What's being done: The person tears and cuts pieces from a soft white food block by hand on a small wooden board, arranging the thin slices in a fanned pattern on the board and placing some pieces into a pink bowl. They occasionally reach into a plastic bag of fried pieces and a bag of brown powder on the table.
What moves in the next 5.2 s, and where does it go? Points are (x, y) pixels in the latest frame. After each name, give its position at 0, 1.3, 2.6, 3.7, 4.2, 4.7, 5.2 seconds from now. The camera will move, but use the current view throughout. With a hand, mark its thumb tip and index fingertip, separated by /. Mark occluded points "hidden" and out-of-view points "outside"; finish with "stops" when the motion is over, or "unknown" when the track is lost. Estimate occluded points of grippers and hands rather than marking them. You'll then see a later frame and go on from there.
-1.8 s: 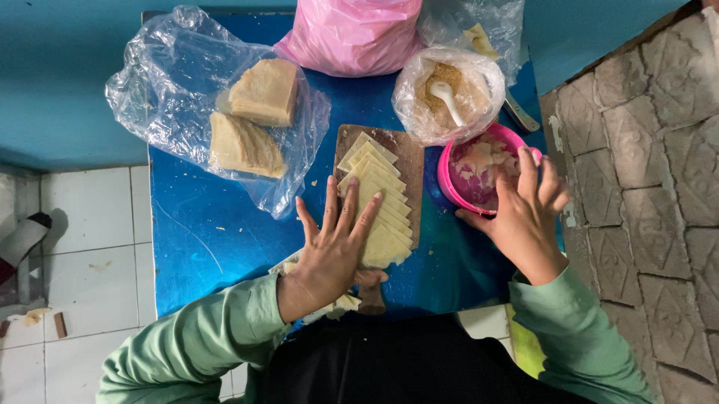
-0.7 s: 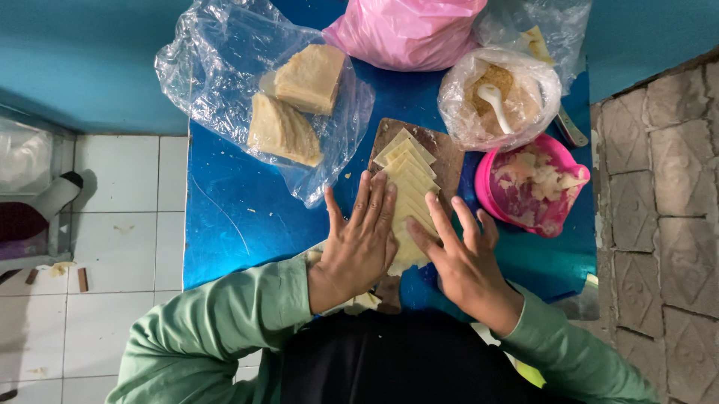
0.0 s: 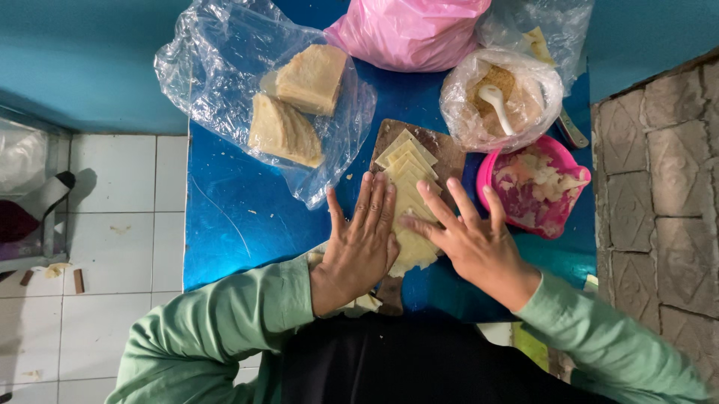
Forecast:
left hand: (393, 237)/(388, 186) (396, 236)/(390, 174) (398, 248)/(404, 176) (407, 283)/(410, 187) (414, 260)/(398, 176) (389, 200)/(387, 153) (391, 200)/(384, 152)
right hand: (456, 225)/(403, 213) (461, 257)/(415, 238) (573, 177)/(548, 159) (552, 197)/(531, 185) (549, 195)/(522, 187) (443, 192)/(413, 170) (448, 175)/(408, 154)

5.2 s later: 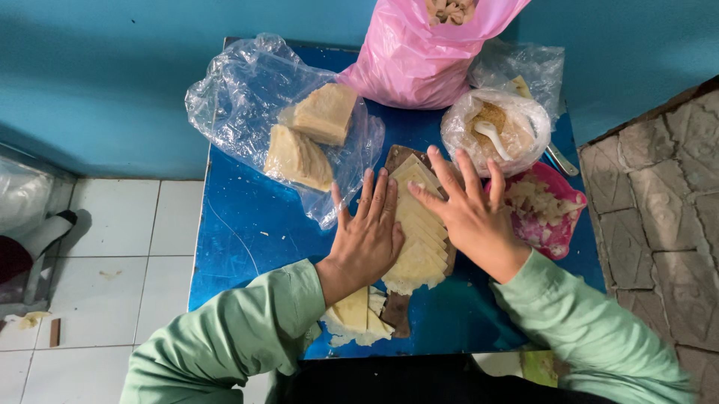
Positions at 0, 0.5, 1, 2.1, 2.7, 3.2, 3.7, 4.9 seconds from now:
right hand: (451, 203)/(412, 184) (442, 192)/(415, 179) (472, 201)/(435, 176) (451, 189)/(407, 172) (453, 181)/(428, 172) (451, 174)/(427, 154) (461, 206)/(420, 184) (465, 219)/(439, 192)

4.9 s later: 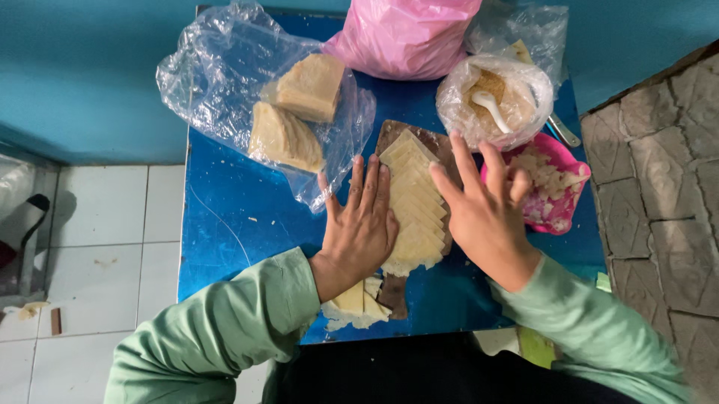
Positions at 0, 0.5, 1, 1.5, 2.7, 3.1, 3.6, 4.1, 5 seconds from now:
right hand: (462, 195)/(436, 167) (471, 252)/(439, 248) (457, 216)/(417, 197) (464, 209)/(426, 201) (455, 169)/(434, 154) (454, 163)/(414, 143) (456, 138)/(421, 122) (428, 162)/(397, 136) (451, 144)/(426, 122)

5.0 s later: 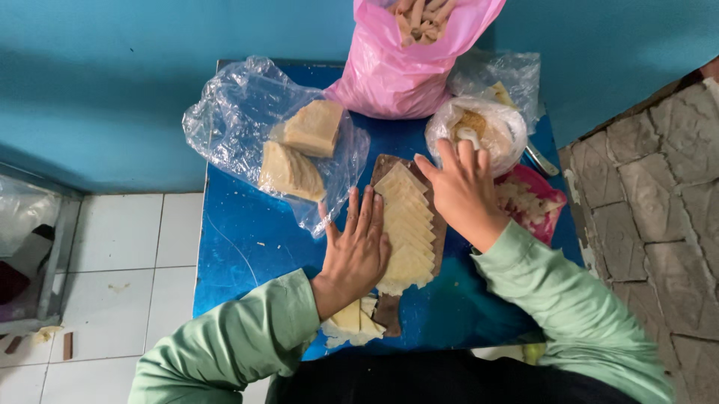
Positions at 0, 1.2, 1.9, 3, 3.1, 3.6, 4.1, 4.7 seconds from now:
white plastic spoon: (470, 137) (473, 133) (481, 127) (424, 257) (430, 254) (464, 147) stops
thin pale pastry wrapper: (407, 267) (407, 267) (407, 267) (403, 262) (403, 260) (415, 249) (413, 253) (411, 258)
left hand: (384, 237)/(375, 196) (385, 344)/(415, 264) (402, 262)/(392, 228) (388, 267)/(381, 255) (389, 266)/(382, 254) (408, 263)/(406, 247) (406, 263)/(409, 247) (403, 274)/(408, 258)
right hand: (440, 176)/(417, 156) (480, 154)/(474, 150) (510, 118)/(505, 116) (456, 277)/(450, 267) (458, 274)/(456, 263) (463, 210)/(460, 190) (426, 268)/(436, 254) (432, 260)/(413, 242)

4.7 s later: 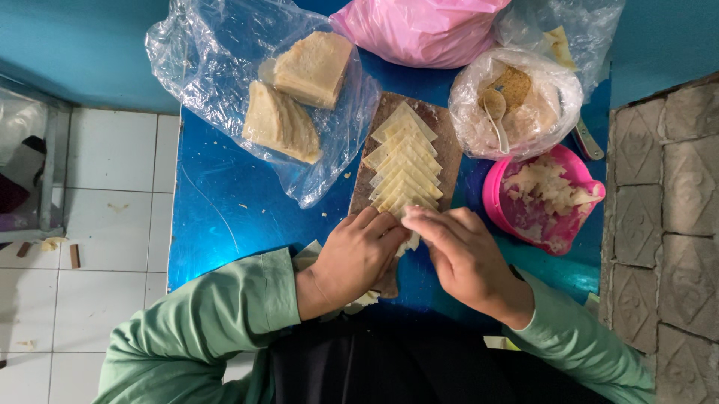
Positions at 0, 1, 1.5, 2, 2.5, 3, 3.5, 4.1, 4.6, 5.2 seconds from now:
white plastic spoon: (497, 113) (497, 113) (497, 113) (497, 113) (497, 113) (497, 113) (497, 113) (497, 113) (496, 100) (507, 83)
thin pale pastry wrapper: (409, 235) (410, 226) (405, 229) (405, 218) (406, 212) (405, 200) (406, 181) (416, 195) hidden hidden
left hand: (398, 250)/(406, 234) (401, 230)/(395, 219) (390, 236)/(398, 222) (386, 228)/(400, 215) (388, 218)/(397, 206) (389, 220)/(398, 200) (395, 212)/(397, 174) (408, 206)/(420, 188) outside (383, 200)/(378, 191)
right hand: (432, 241)/(414, 221) (421, 231)/(426, 226) (415, 228)/(411, 223) (421, 223)/(414, 218) (421, 214)/(417, 210) (417, 226)/(410, 200) (418, 189)/(418, 176) (423, 214)/(425, 172) (491, 129)/(495, 108) (532, 80)/(531, 75)

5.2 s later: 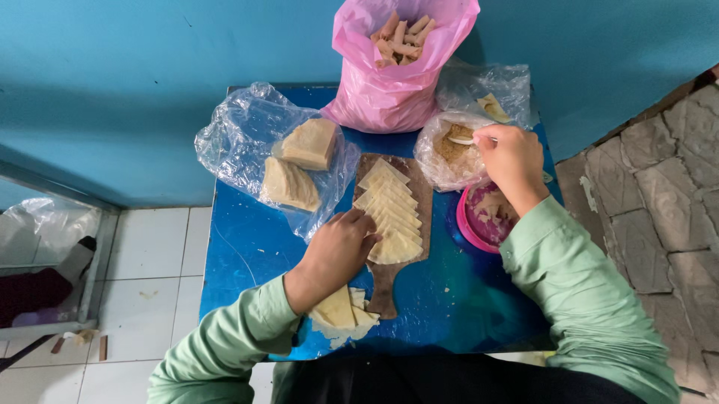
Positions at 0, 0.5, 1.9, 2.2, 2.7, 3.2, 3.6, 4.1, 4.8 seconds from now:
white plastic spoon: (462, 140) (461, 134) (414, 242) (416, 242) (494, 133) (469, 149) stops
left hand: (376, 239)/(371, 231) (373, 250)/(366, 242) (379, 257)/(370, 249) (382, 254)/(377, 242) (393, 250)/(384, 237) (396, 250)/(399, 228) (396, 256)/(401, 225) (393, 271)/(393, 250) (393, 251)/(385, 246)
right hand: (479, 135)/(478, 132) (474, 134)/(471, 128) (449, 258)/(436, 247) (452, 254)/(439, 242) (488, 173)/(485, 149) (417, 251)/(422, 244) (410, 251)/(411, 246) (408, 262)/(407, 251) (403, 246)/(407, 246)

